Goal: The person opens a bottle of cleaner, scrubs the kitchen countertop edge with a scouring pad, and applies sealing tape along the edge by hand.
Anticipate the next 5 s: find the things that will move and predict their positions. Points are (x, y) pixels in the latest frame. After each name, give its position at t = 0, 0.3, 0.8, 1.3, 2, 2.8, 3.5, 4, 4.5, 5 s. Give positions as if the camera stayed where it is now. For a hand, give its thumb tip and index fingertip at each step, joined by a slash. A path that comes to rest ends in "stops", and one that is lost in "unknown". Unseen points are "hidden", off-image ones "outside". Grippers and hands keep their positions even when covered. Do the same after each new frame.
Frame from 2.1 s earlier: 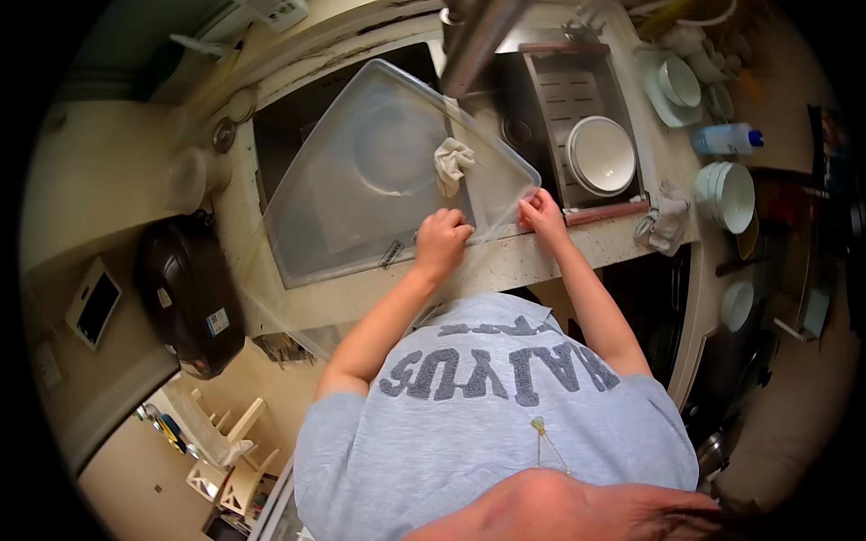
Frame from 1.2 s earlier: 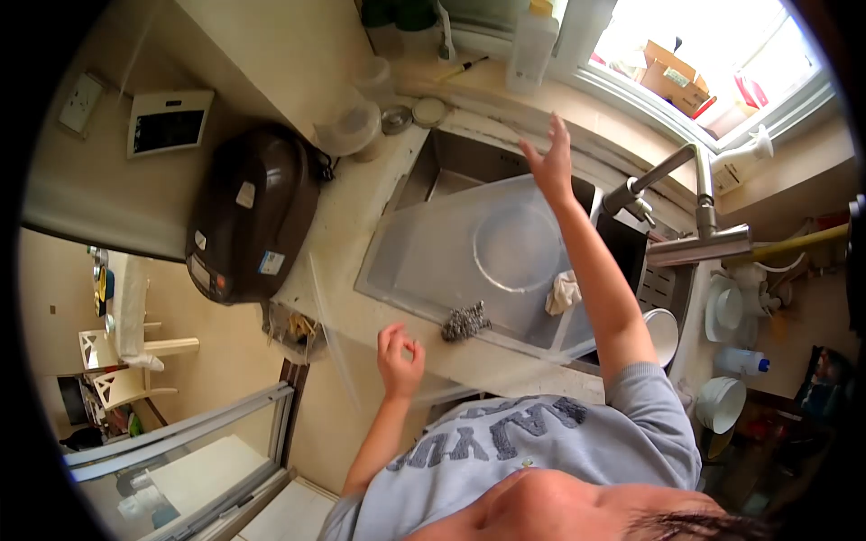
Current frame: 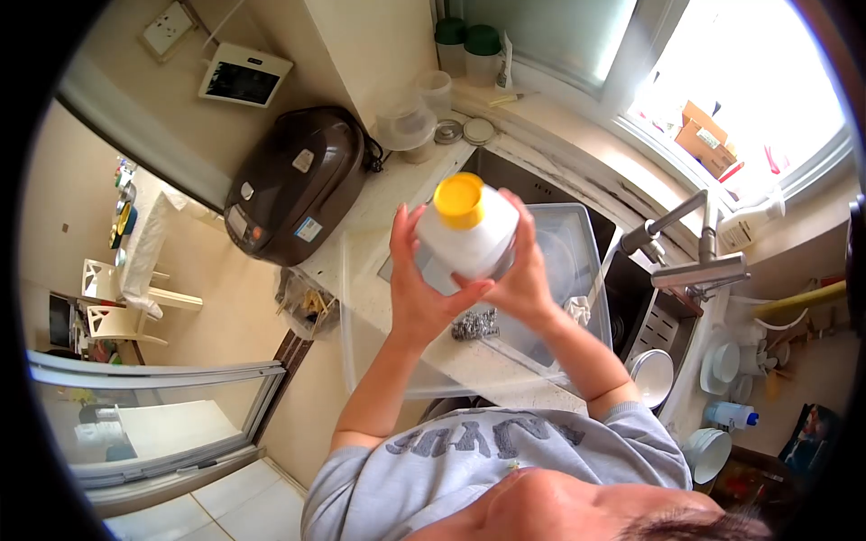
white cleaner bottle: (468, 233) (489, 377) (464, 436) (433, 427) (431, 409) (418, 360) (430, 343) (468, 354) (482, 359) (486, 360)
yellow bottle cap: (459, 199) (470, 349) (419, 403) (375, 446) (309, 420) (295, 366) (308, 362) (314, 356) (321, 355) (321, 358)
left hand: (480, 276)/(409, 209) (488, 377)/(430, 292) (486, 359)/(469, 349) (420, 358)/(416, 324) (364, 346)/(384, 338) (331, 353)/(325, 340) (345, 352)/(338, 341) (351, 345)/(344, 337) stops
right hand: (456, 279)/(506, 191) (492, 403)/(512, 294) (470, 429)/(504, 342) (460, 411)/(490, 357) (467, 401)/(484, 358) (506, 360)/(484, 320) (512, 348)/(495, 306) (533, 363)/(523, 324) (541, 368)/(533, 328) (546, 369)/(535, 331)

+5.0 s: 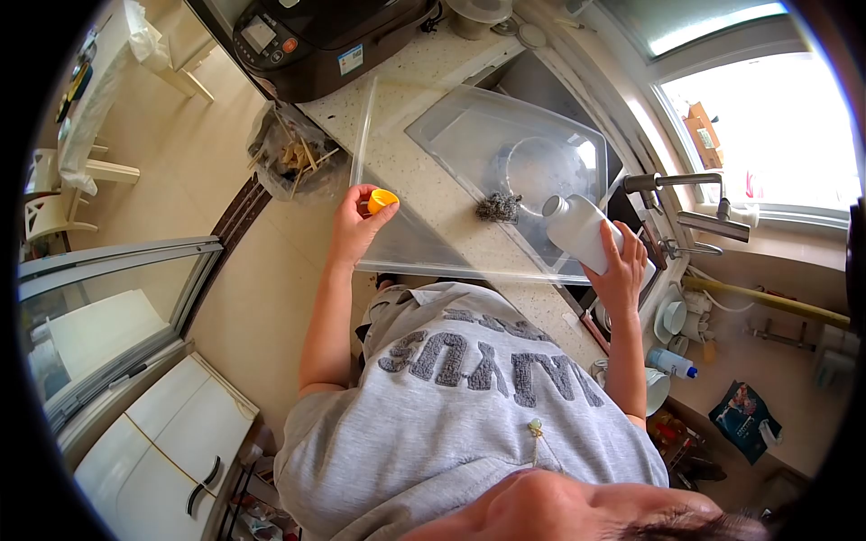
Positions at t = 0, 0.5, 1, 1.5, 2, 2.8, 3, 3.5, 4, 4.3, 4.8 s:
white cleaner bottle: (585, 234) (586, 236) (585, 235) (584, 236) (584, 233) (558, 229) (566, 236) (568, 232) (555, 217) (646, 83) (657, 54)
yellow bottle cap: (383, 203) (384, 203) (384, 203) (383, 203) (383, 203) (600, 204) (659, 235) (634, 219) (614, 146) (714, 61) (683, 41)
left hand: (394, 204)/(379, 192) (395, 205)/(381, 192) (396, 205)/(381, 192) (397, 205)/(382, 192) (398, 205)/(383, 191) (543, 178)/(541, 173) (573, 229)/(593, 208) (554, 220)/(572, 185) (553, 182)/(555, 149) (457, 162)/(448, 129) (354, 224)/(331, 204)
right hand: (589, 262)/(604, 222) (589, 264)/(604, 224) (590, 263)/(602, 222) (591, 263)/(601, 221) (590, 262)/(603, 219) (545, 268)/(588, 212) (546, 268)/(590, 215) (551, 272)/(589, 209) (555, 251)/(565, 170) (629, 88)/(662, 85) (630, 50)/(665, 69)

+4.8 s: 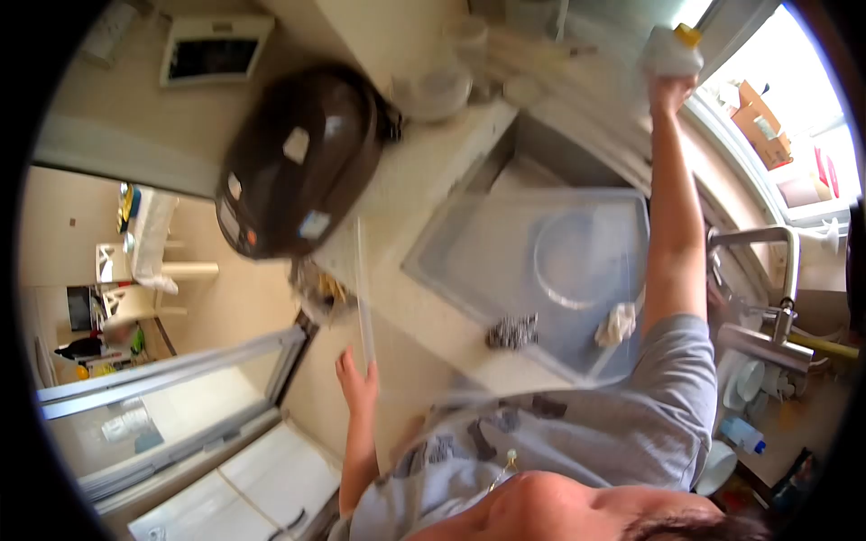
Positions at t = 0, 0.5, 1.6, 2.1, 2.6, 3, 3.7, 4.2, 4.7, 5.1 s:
white cleaner bottle: (671, 57) (647, 76) stops
yellow bottle cap: (687, 35) hidden (660, 35) stops
steel wool scouring pad: (513, 331) (511, 332) (390, 329) (392, 302) (386, 275) (383, 264) (394, 283) (400, 322) (392, 281) (393, 273)
large clear plastic lid: (503, 295) (505, 299) (525, 302) stops
left hand: (373, 363)/(349, 347) (382, 355)/(376, 347) (398, 355)/(385, 336) stops
right hand: (638, 64)/(690, 70) (521, 329)/(543, 325) (390, 348)/(387, 322) (385, 308)/(386, 294) (381, 284)/(379, 276) (381, 285)/(376, 275) (385, 300)/(382, 285) (388, 335)/(385, 324) (387, 304)/(382, 295) (390, 312)/(382, 293)

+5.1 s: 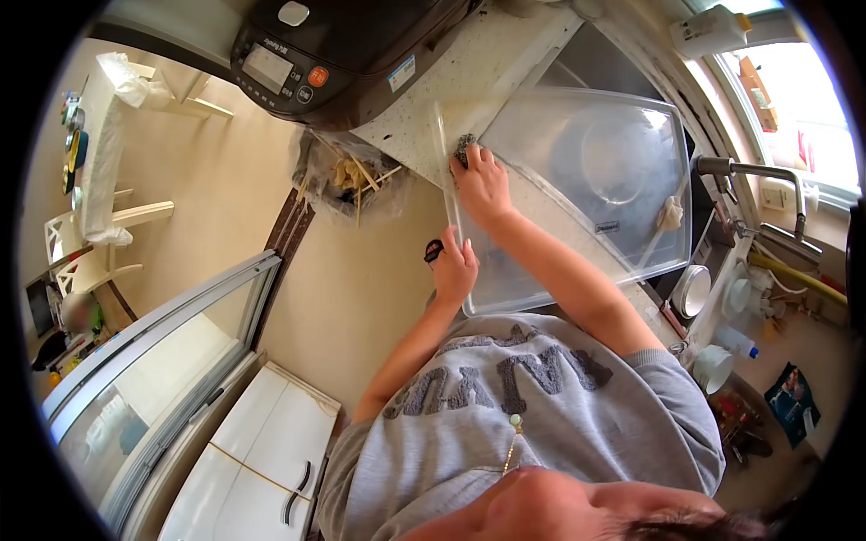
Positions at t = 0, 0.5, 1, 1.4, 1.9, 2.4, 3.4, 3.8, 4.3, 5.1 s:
steel wool scouring pad: (465, 149) (473, 196) (465, 147) (464, 143) (462, 132) (462, 146) (462, 149) (462, 150) (471, 205) (458, 113)
left hand: (465, 244)/(453, 230) (464, 238)/(452, 223) (466, 237)/(452, 224) (464, 239)/(452, 224) (463, 236)/(452, 221) (464, 238)/(451, 222) (465, 235)/(451, 221) (465, 236)/(451, 223) (465, 234)/(452, 222) (463, 204)/(444, 196)
right hand: (465, 193)/(453, 171) (467, 215)/(457, 201) (462, 183)/(455, 169) (461, 175)/(452, 157) (456, 155)/(449, 138) (462, 172)/(459, 172) (459, 180)/(458, 181) (458, 179)/(461, 177) (465, 216)/(468, 212) (451, 131)/(446, 128)

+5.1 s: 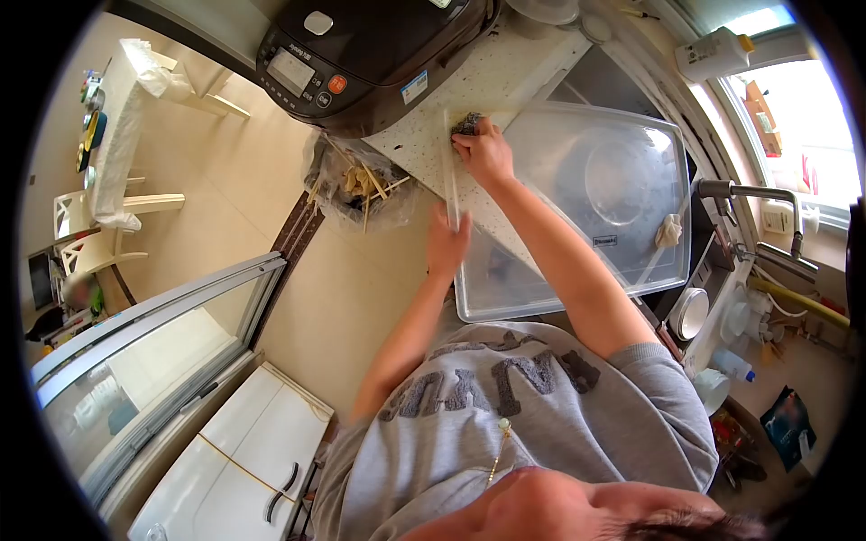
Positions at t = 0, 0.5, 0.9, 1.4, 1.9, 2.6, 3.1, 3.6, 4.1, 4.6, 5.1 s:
steel wool scouring pad: (465, 128) (462, 132) (462, 148) (462, 139) (457, 132) (460, 131) (464, 168) (460, 134) (463, 122) (461, 119) (523, 115)
left hand: (466, 216)/(449, 208) (461, 194)/(435, 200) (461, 190)/(437, 197) (463, 194)/(437, 200) stops
right hand: (459, 145)/(454, 142) (461, 156)/(466, 157) (459, 168)/(464, 166) (458, 159)/(458, 157) (456, 139)/(452, 137) (461, 154)/(455, 154) (463, 172)/(458, 173) (462, 158)/(457, 159) (459, 139)/(453, 138) (454, 133)/(449, 129) (502, 120)/(500, 118)

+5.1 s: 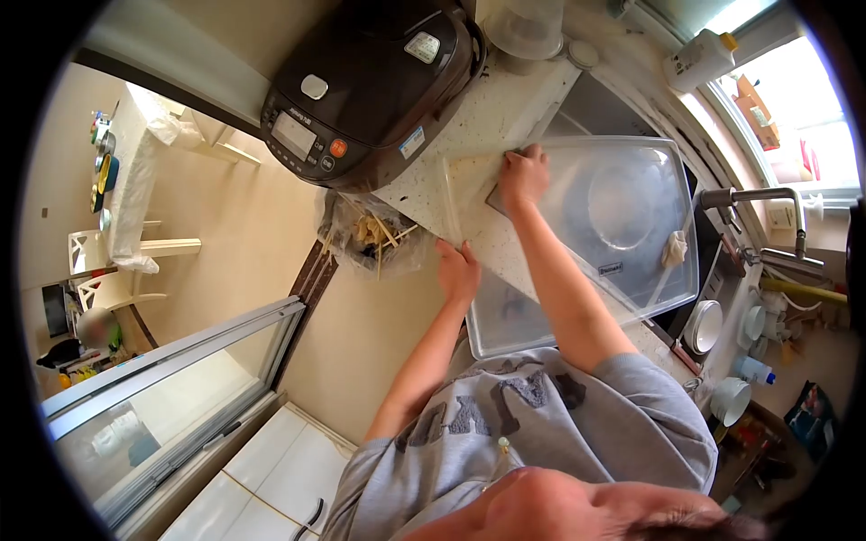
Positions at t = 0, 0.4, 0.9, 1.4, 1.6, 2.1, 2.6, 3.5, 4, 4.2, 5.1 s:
steel wool scouring pad: (520, 156) (529, 154) (459, 162) (463, 176) (457, 159) (456, 159) (494, 151) (564, 146) (526, 146) (517, 146) (455, 174)
right hand: (500, 162)/(498, 160) (512, 159)/(513, 164) (468, 167)/(466, 168) (458, 176)/(452, 173) (454, 169)/(449, 167) (458, 165)/(460, 151) (482, 156)/(488, 148) (547, 147)/(548, 146) (515, 150)/(516, 149) (503, 151)/(507, 151) (463, 178)/(465, 158)

